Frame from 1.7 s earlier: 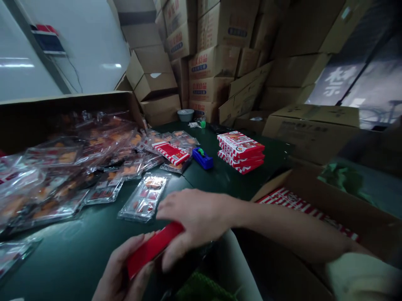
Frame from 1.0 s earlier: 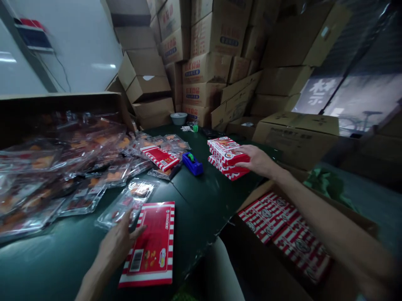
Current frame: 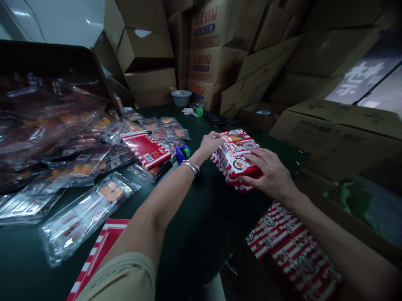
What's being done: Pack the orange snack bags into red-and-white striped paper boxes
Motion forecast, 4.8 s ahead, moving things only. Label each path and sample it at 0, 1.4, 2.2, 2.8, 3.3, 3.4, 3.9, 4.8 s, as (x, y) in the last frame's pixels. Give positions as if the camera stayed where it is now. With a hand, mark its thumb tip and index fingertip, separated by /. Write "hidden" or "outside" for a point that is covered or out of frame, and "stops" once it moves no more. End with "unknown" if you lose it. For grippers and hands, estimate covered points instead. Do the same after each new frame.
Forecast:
red-and-white striped snack box: (239, 152) (253, 150) (296, 223) hidden hidden hidden hidden hidden
left hand: (222, 142)/(221, 139) (221, 128)/(217, 128) (191, 179)/(199, 202) outside outside outside unknown
right hand: (241, 174)/(243, 156) (254, 173)/(253, 175) (319, 239)/(320, 181) outside outside unknown

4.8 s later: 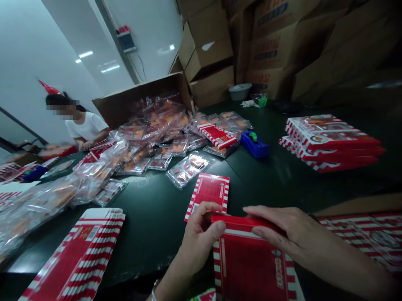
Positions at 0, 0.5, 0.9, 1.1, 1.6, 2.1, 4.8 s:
red-and-white striped snack box: (209, 196) (209, 196) (209, 196) (209, 196) (209, 196) (205, 204) (333, 115)
red-and-white striped snack box: (252, 263) (297, 257) (343, 220) (379, 141) (391, 61) (334, 121) hidden
left hand: (227, 222)/(225, 214) (253, 227)/(258, 223) (300, 160)/(290, 148) (261, 170)/(251, 160) (262, 183)/(258, 172) (190, 187)/(185, 181) (217, 135)/(215, 135)
right hand: (250, 224)/(238, 218) (297, 235)/(279, 226) outside/(375, 175) outside outside (376, 139)/(377, 123) (300, 145)/(296, 134)

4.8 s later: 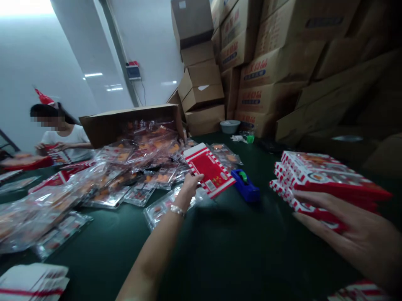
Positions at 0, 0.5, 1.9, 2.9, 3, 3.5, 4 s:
red-and-white striped snack box: (209, 170) (192, 272) outside (245, 286) (242, 292) (226, 279) (211, 282)
clear bag of orange snacks: (170, 207) (168, 207) (189, 223) outside outside outside outside
left hand: (205, 173)/(204, 172) (169, 240)/(174, 228) (188, 203)/(186, 200) unknown
right hand: (292, 210)/(286, 192) outside/(204, 257) outside/(208, 262) outside/(252, 257) outside/(248, 257) outside/(230, 250) outside/(215, 248)

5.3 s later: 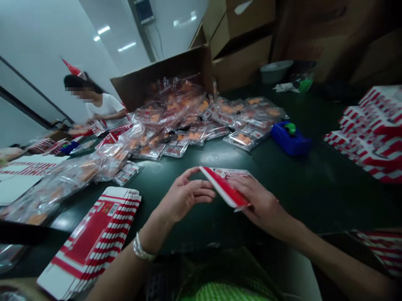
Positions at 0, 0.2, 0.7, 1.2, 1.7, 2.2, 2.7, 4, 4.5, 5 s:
red-and-white striped snack box: (226, 186) (241, 218) (232, 241) (231, 255) (236, 268) (243, 267) (241, 267) hidden hidden (233, 218)
clear bag of orange snacks: (233, 175) (240, 166) hidden hidden hidden hidden hidden hidden hidden hidden
left hand: (201, 183)/(199, 172) (198, 190)/(188, 163) (202, 204)/(202, 193) (203, 208)/(200, 205) (223, 212)/(221, 213) (216, 207)/(219, 213) (220, 218)/(225, 215) unknown
right hand: (238, 202)/(228, 182) (254, 193)/(245, 177) (236, 202)/(231, 187) (239, 206)/(239, 198) (238, 213)/(240, 213) (258, 221)/(250, 217) (265, 229)/(256, 203) (302, 135)/(302, 137) (302, 137)/(299, 138) (295, 141)/(294, 144)

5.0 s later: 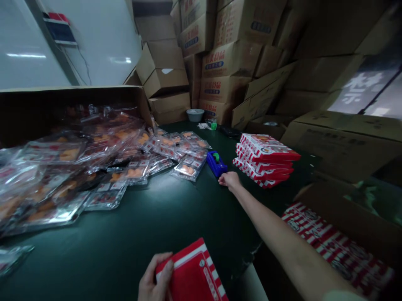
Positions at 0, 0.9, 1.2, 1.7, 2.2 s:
red-and-white striped snack box: (192, 278) (180, 258) (191, 265) outside (187, 256)
left hand: (171, 252)/(171, 254) (199, 287)/(210, 282) (199, 296)/(206, 288) outside (171, 268)/(165, 252)
right hand: (221, 167)/(221, 169) (208, 264)/(208, 276) (208, 258)/(201, 265) (206, 226)/(207, 222) (213, 217)/(202, 222)

